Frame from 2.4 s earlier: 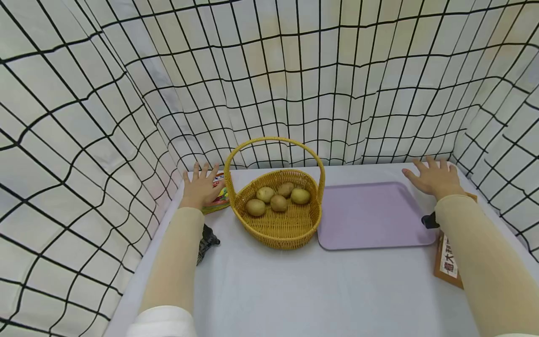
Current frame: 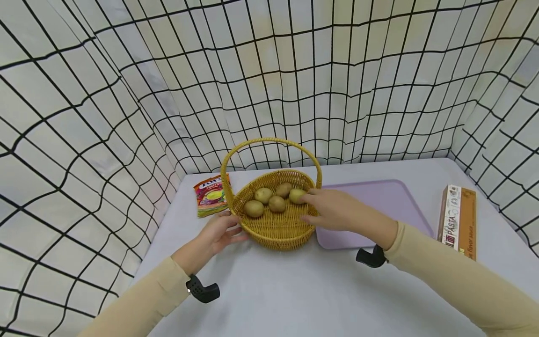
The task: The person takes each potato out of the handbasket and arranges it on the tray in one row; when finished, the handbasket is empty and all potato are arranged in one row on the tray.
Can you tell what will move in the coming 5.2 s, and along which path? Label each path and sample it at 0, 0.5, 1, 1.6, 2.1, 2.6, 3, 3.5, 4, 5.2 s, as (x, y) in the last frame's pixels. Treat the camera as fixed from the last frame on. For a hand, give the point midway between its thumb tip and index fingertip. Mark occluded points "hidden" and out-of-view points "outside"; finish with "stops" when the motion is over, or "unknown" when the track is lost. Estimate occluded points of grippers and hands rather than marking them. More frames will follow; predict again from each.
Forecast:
yellow-green potato: (297, 196) hidden hidden (298, 199) (295, 199) hidden hidden hidden (297, 205) (330, 199)
right hand: (289, 210) (269, 199) (266, 189) (274, 191) (275, 190) (280, 193) (283, 195) (279, 193) (271, 200) (308, 191)

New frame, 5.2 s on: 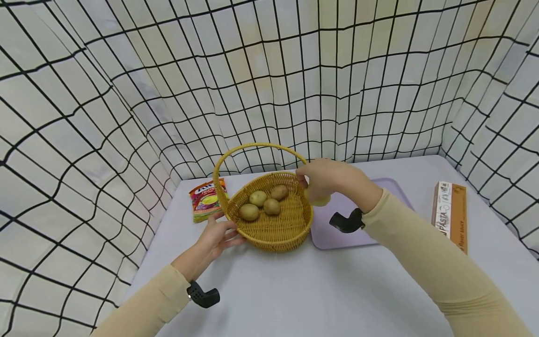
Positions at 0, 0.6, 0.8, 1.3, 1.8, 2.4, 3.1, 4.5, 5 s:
yellow-green potato: (321, 199) (330, 203) (335, 203) (331, 208) stops
right hand: (299, 192) (313, 198) (317, 198) (315, 203) (314, 205) (314, 193) (282, 198) (253, 191) (252, 196)

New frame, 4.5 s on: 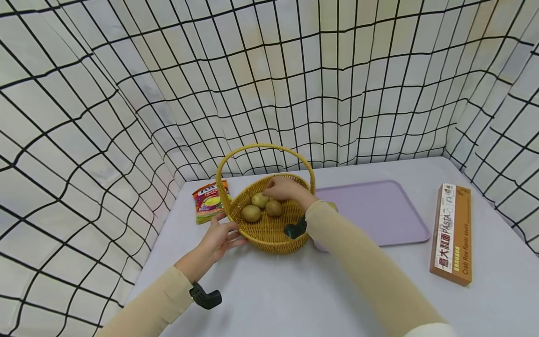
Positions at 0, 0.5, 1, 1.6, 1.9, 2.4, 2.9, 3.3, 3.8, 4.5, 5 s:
round brown potato: (274, 208) (274, 208) (276, 211) (273, 212) (268, 208) (266, 205) (271, 201) (289, 204) (318, 202) (342, 205) (346, 207)
right hand: (255, 192) (254, 197) (261, 205) (258, 205) (254, 202) (253, 201) (256, 201) (275, 204) (307, 200) (329, 202) (335, 201)

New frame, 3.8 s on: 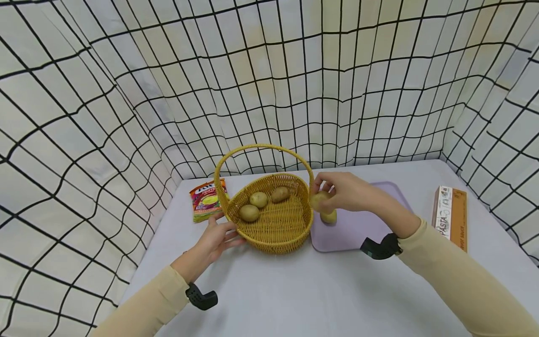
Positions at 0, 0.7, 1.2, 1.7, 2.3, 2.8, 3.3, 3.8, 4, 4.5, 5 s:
round brown potato: (321, 202) (343, 206) (346, 208) stops
right hand: (307, 200) (329, 202) (334, 202) (332, 204) (329, 193) (321, 190) (310, 192) (290, 196) (280, 199) (259, 202) (248, 201)

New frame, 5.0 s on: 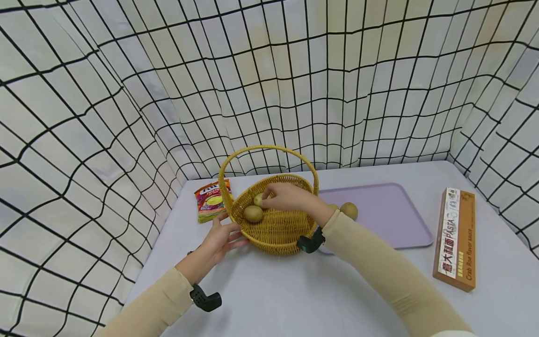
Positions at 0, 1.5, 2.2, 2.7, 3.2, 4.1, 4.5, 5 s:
oval tan potato: (253, 214) (253, 215) (253, 215) (254, 221) (255, 219) (263, 217) (271, 217) (298, 213)
right hand: (252, 202) (237, 208) (239, 210) (239, 217) (242, 214) (250, 214) (258, 216) (284, 212)

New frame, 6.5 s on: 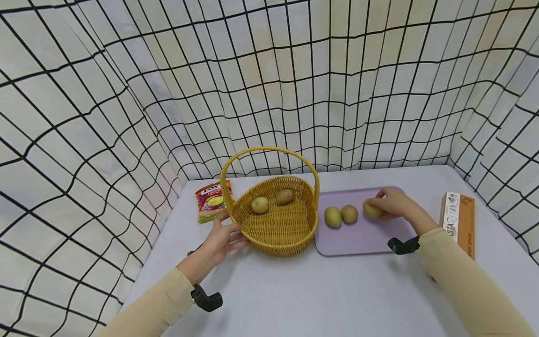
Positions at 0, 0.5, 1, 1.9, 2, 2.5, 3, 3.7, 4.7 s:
right hand: (359, 202) (357, 204) (359, 195) (321, 187) (314, 190) (281, 200) (264, 197) (261, 192) (269, 201)

